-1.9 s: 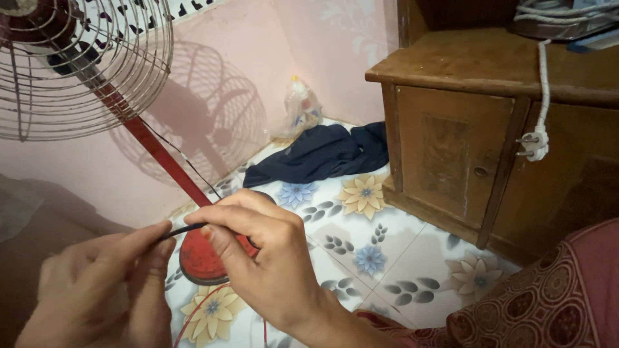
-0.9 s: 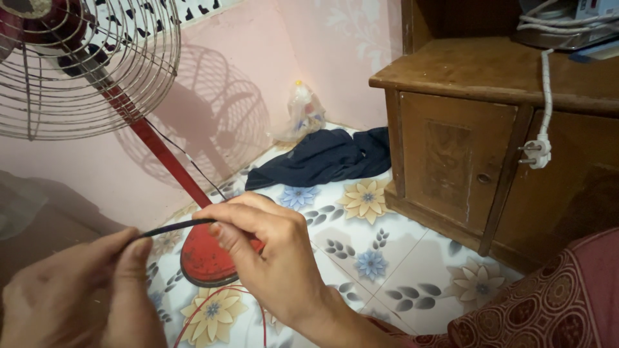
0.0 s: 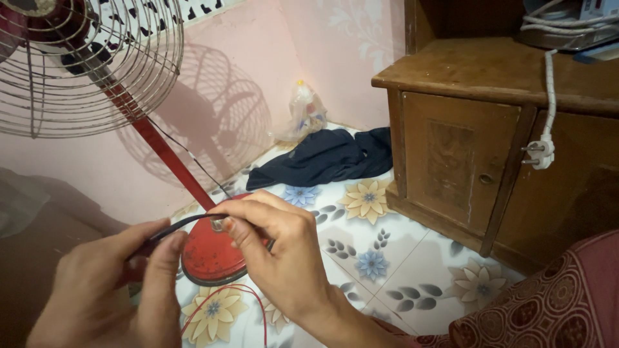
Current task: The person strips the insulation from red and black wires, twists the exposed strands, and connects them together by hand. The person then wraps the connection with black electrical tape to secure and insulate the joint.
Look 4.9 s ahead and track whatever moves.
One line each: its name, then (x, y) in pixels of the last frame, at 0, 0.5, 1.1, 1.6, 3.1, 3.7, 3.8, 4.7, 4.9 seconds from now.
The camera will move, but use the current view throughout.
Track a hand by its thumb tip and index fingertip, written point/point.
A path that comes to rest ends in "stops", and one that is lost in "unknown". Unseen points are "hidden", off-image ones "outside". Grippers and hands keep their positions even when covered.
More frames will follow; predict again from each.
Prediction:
black fan power cord: (190, 219) (192, 224) (166, 226) (157, 221) (191, 230) (177, 229) (174, 231) (168, 227) (185, 227)
left hand: (179, 239)/(171, 227) (181, 237)/(175, 232) (111, 240)/(109, 246) (94, 249)/(72, 248) (175, 244)/(157, 233) (147, 246)/(132, 234) (133, 241)/(119, 236) (112, 245)/(106, 242) (155, 240)/(138, 228)
right hand: (229, 218)/(217, 206) (219, 228)/(207, 215) (219, 229)/(208, 214) (225, 223)/(212, 212) (218, 228)/(207, 215) (214, 231)/(206, 218) (214, 230)/(207, 217) (226, 223)/(220, 214) (224, 223)/(216, 212)

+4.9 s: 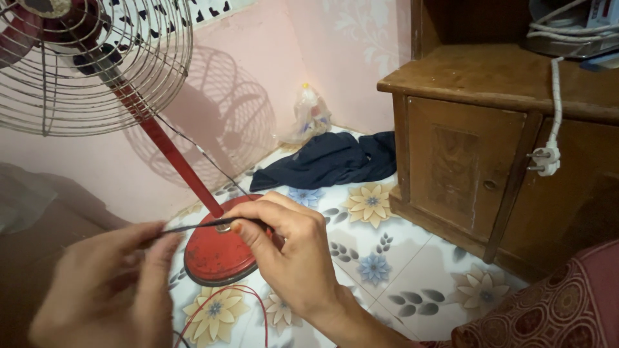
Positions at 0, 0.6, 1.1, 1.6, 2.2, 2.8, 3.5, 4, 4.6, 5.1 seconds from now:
black fan power cord: (197, 225) (208, 229) (181, 222) (156, 225) (205, 229) (180, 224) (181, 224) (224, 233) (218, 232) (199, 234)
left hand: (168, 238)/(153, 225) (194, 240)/(184, 226) (142, 239)/(134, 231) (81, 257)/(73, 254) (188, 237)/(170, 218) (100, 254)/(84, 251) (110, 244)/(95, 241) (217, 243)/(210, 224) (200, 235)/(194, 222) (161, 245)/(153, 240)
right hand: (235, 223)/(228, 212) (229, 228)/(218, 219) (234, 226)/(222, 214) (234, 231)/(227, 220) (244, 225)/(238, 216) (243, 227)/(242, 214) (245, 227)/(247, 216) (240, 233)/(241, 223) (237, 235)/(235, 220) (239, 233)/(236, 221)

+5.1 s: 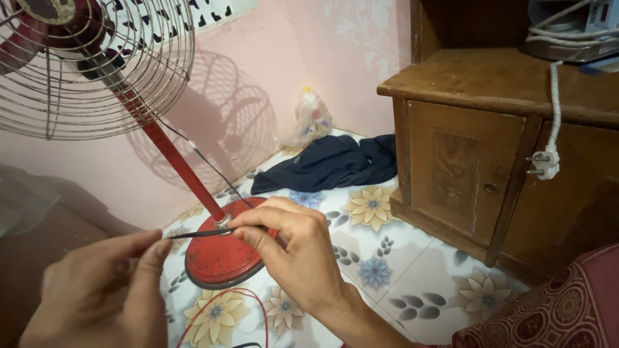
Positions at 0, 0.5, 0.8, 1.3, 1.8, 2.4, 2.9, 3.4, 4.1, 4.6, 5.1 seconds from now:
black fan power cord: (199, 234) (187, 234) (198, 230) (220, 238) (211, 235) (196, 213) (176, 204) (228, 223) (250, 215) (282, 207) (269, 191)
left hand: (161, 245)/(153, 239) (129, 245)/(117, 237) (151, 242)/(145, 233) (210, 245)/(206, 230) (175, 249)/(169, 238) (125, 246)/(118, 245) (126, 249)/(116, 245) (201, 252)/(202, 242) (243, 263)/(243, 262) (246, 271)/(234, 267) (213, 262)/(201, 263)
right hand: (239, 233)/(235, 221) (237, 234)/(235, 221) (248, 229)/(243, 219) (236, 237)/(229, 227) (243, 235)/(237, 223) (260, 224)/(253, 210) (272, 209)/(267, 184) (252, 210)/(222, 208) (245, 226)/(234, 198) (286, 188)/(277, 165) (272, 199)/(254, 194)

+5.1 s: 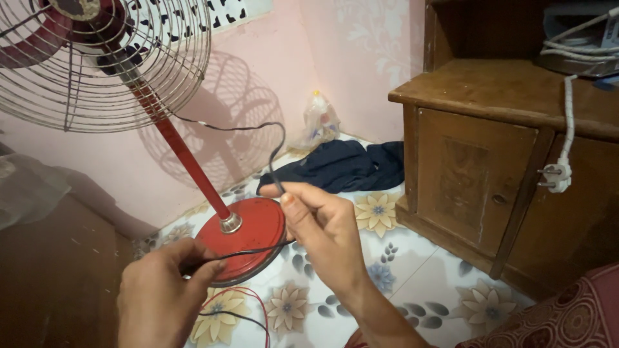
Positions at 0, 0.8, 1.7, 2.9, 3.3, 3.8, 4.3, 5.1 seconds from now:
black fan power cord: (281, 191) (296, 180) (312, 177) (294, 184) (290, 188) (281, 198) (285, 200) (272, 210)
left hand: (222, 260)/(209, 260) (251, 278)/(238, 274) (257, 287)/(248, 292) (275, 278)/(269, 280) (271, 267)/(265, 275) (263, 260)/(259, 258) (267, 260)/(262, 254) (262, 268)/(252, 270)
right hand: (286, 200)/(267, 194) (305, 186)/(276, 185) (313, 185)/(288, 165) (299, 192)/(277, 192) (290, 200)/(276, 205) (277, 208)/(252, 204) (276, 214)/(268, 212) (262, 225)/(248, 217)

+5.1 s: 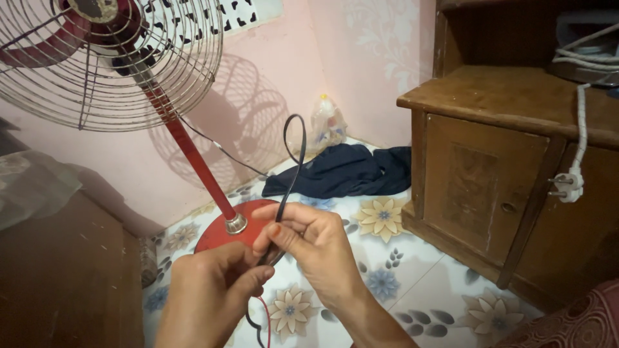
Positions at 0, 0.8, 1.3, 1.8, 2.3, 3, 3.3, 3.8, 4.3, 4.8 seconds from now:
black fan power cord: (280, 213) (290, 201) (213, 217) (233, 242) (209, 224) (223, 219) (204, 220) (221, 241) (210, 222) (223, 237)
left hand: (269, 269)/(259, 272) (297, 274)/(284, 269) (234, 224)/(234, 217) (213, 217)/(213, 221) (229, 223)/(229, 235) (243, 226)/(240, 240) (226, 222)/(228, 233) (184, 217)/(203, 227) (231, 224)/(233, 226) (189, 218)/(200, 223)
right hand: (271, 227)/(257, 218) (286, 213)/(270, 217) (250, 250)/(234, 213) (247, 254)/(236, 250) (249, 247)/(239, 244) (253, 246)/(249, 254) (248, 243)/(239, 245) (244, 249)/(237, 255) (251, 239)/(242, 244) (247, 249)/(239, 260)

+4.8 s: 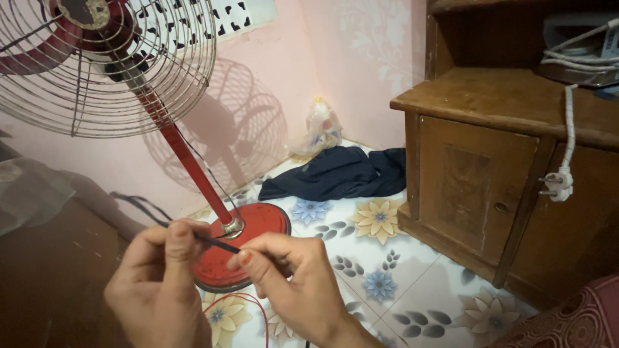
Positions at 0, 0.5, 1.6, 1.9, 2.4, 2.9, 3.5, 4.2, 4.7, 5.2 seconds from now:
black fan power cord: (218, 244) (230, 241) (204, 256) (230, 248) (204, 259) (207, 229) (208, 260) (207, 230) (182, 265) (185, 233)
left hand: (183, 225)/(194, 230) (214, 227)/(218, 237) (158, 227)/(165, 237) (217, 232)/(222, 242) (161, 225)/(176, 236) (227, 234)/(235, 247) (169, 228)/(188, 234) (232, 238)/(232, 235) (84, 247)/(100, 259) (209, 235)/(209, 234)
right hand: (242, 256)/(234, 267) (246, 250)/(235, 262) (232, 274)/(222, 285) (244, 262)/(236, 273) (233, 270)/(228, 283) (247, 258)/(244, 271) (235, 271)/(230, 287) (250, 259)/(244, 276) (233, 273)/(227, 288) (234, 255)/(225, 258)

